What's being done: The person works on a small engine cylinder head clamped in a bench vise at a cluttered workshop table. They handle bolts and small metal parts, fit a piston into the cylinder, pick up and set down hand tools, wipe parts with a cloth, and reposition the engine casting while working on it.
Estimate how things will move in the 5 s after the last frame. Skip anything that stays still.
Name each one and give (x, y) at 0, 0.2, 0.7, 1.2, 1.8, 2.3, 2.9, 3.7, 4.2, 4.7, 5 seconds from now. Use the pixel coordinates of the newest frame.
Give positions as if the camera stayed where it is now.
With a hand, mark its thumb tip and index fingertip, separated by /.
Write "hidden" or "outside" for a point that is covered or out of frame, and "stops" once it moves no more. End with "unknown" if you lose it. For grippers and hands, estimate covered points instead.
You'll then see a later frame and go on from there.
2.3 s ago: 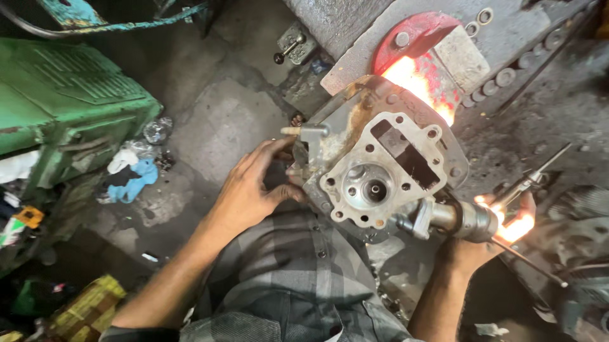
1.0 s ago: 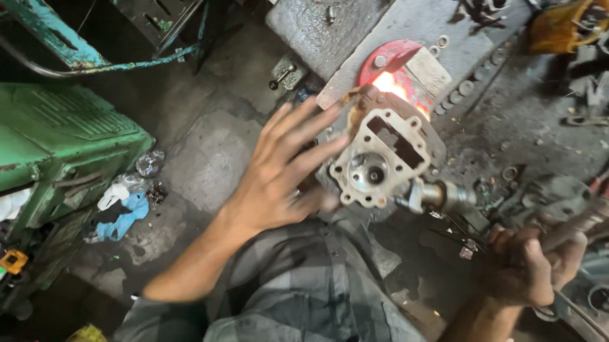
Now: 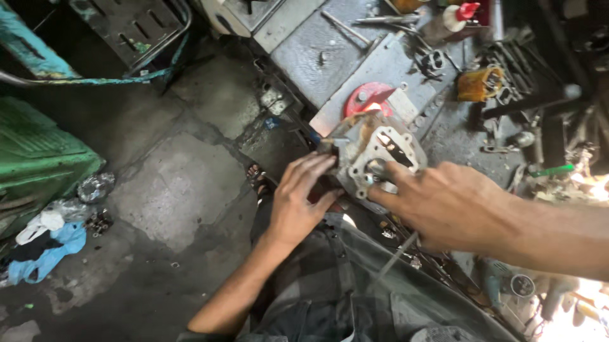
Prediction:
steel T-handle valve seat cutter: (409, 239) (392, 177) (437, 195) (387, 189) (428, 169) (421, 171) (412, 168) (401, 166) (407, 172) (412, 177) (418, 182)
left hand: (338, 194)/(331, 157) (335, 189)/(334, 156) (414, 224)/(404, 216) (362, 223)/(353, 221) (499, 91)/(477, 81) (409, 203)/(378, 216) (368, 189)/(378, 159) (375, 206)/(354, 204) (373, 181)/(380, 171) (480, 110)/(416, 122) (404, 231)/(376, 233)
right hand: (432, 208)/(375, 182) (404, 186)/(386, 173) (502, 150)/(484, 134) (413, 173)/(405, 153) (424, 157)/(409, 142) (470, 180)/(476, 126) (405, 160)/(398, 151) (433, 185)/(405, 141) (404, 170)/(399, 150) (489, 177)/(442, 152) (480, 185)/(462, 145)

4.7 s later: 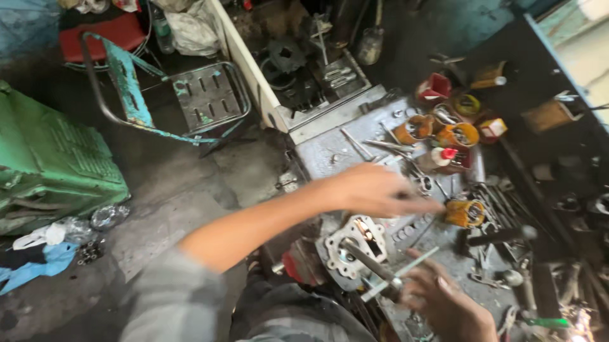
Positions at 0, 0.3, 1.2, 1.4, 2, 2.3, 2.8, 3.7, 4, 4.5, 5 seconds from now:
steel T-handle valve seat cutter: (381, 271) (379, 269) (405, 306) (387, 282) outside (435, 335) (436, 335) (436, 335) (434, 332) (440, 341) (392, 317)
left hand: (429, 218)/(387, 221) (359, 312)/(336, 312) (446, 322)/(435, 307) (484, 268)/(479, 261) (290, 264)/(290, 238) (287, 280)/(287, 251) (275, 277)/(280, 238) (292, 260)/(302, 222) (334, 256)/(359, 217) (294, 183)/(300, 175) (320, 291)/(307, 218)
right hand: (445, 285)/(409, 255) (430, 284)/(413, 241) (389, 310)/(376, 298) (433, 337)/(405, 305) outside/(467, 341) (426, 326)/(435, 325) (424, 339)/(429, 340) (419, 330)/(423, 332) (421, 332)/(424, 331) outside (396, 338)/(393, 310)

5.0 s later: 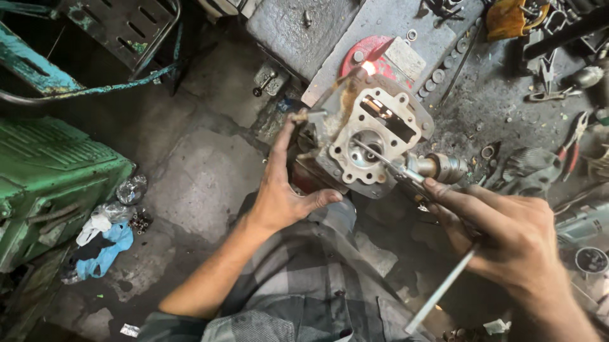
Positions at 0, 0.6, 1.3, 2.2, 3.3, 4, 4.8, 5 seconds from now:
steel T-handle valve seat cutter: (438, 195) (441, 231) (448, 145) (425, 183) (432, 186) (452, 163) (458, 149) (459, 146)
left hand: (338, 199)/(286, 118) (332, 152)/(331, 103) (317, 128)/(281, 93) (387, 263)/(354, 203) (364, 310)/(348, 220) (567, 17)/(454, 57) (434, 263)/(419, 217) (536, 38)/(536, 30)
right hand: (447, 216)/(437, 187) (448, 175)/(414, 143) (464, 165)/(427, 154) (471, 169)/(429, 116) (464, 167)/(434, 129) (547, 123)/(498, 94) (456, 172)/(448, 140) (422, 151)/(412, 141)

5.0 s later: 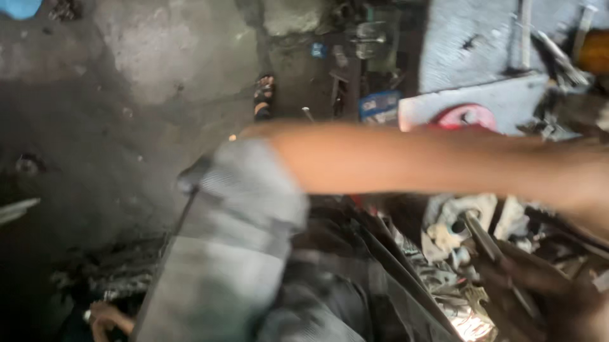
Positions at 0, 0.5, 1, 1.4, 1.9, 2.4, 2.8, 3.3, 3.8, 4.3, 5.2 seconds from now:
steel T-handle valve seat cutter: (504, 271) outside (445, 317) (484, 273) outside (438, 269) hidden hidden hidden (433, 249) (466, 223)
left hand: (587, 242)/(584, 233) (509, 327)/(426, 295) (382, 296)/(486, 270) (521, 293)/(493, 264) (430, 83)/(438, 74) (328, 179)/(349, 139) (318, 175)/(343, 146) (327, 170)/(366, 114) (322, 186)/(367, 104) (409, 204)/(467, 171) (388, 162)/(391, 127)
right hand: (484, 254)/(462, 228) outside (461, 310)/(467, 250) (504, 258)/(464, 229) outside (435, 259)/(440, 260) (413, 246)/(422, 249) (382, 241)/(423, 249) (410, 249)/(417, 254) (414, 237)/(426, 242) (438, 211)/(461, 203)

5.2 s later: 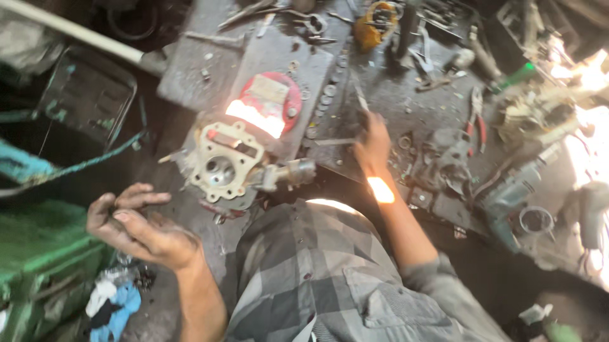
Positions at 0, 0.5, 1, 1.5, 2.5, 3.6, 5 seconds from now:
steel T-handle valve seat cutter: (366, 119) (349, 86) stops
dirty grey cloth: (445, 160) (458, 162) (450, 173) (447, 177) (264, 155) (237, 189) (240, 161)
left hand: (126, 208)/(108, 196) (162, 225)/(143, 219) (230, 240)/(218, 224) (316, 258)/(320, 242) (345, 239)/(352, 219) (311, 241)/(322, 227) (276, 226)/(285, 219)
right hand: (364, 132)/(361, 109) (416, 137)/(430, 117) (472, 202)/(466, 189) (466, 167)/(465, 166) (295, 180)/(286, 165) (293, 157)/(279, 148) (286, 191)/(290, 169)

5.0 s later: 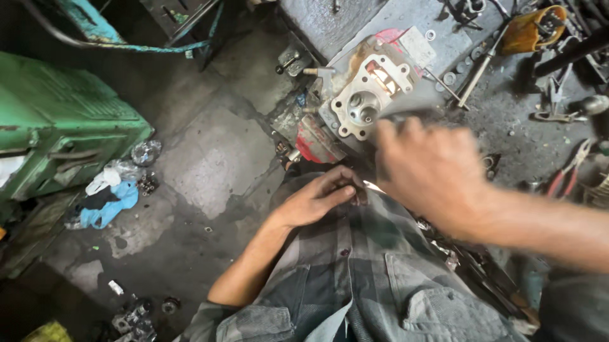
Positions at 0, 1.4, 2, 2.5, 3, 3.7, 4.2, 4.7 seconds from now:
dirty grey cloth: (419, 109) (563, 150) (516, 207) (533, 204) (533, 204) (533, 204) (533, 204) hidden
left hand: (352, 191)/(362, 187) (385, 200)/(399, 182) (461, 236)/(476, 224) (426, 217)/(436, 215) (339, 213)/(352, 202) (345, 159)/(360, 143) (339, 144)/(354, 119) (343, 149)/(355, 114)
right hand: (395, 161)/(407, 141) (575, 145)/(592, 124) (478, 192)/(501, 194) (467, 72)/(482, 69) (506, 16)/(506, 23) (371, 84)/(378, 69) (368, 86)/(372, 72) (378, 92)/(403, 60)

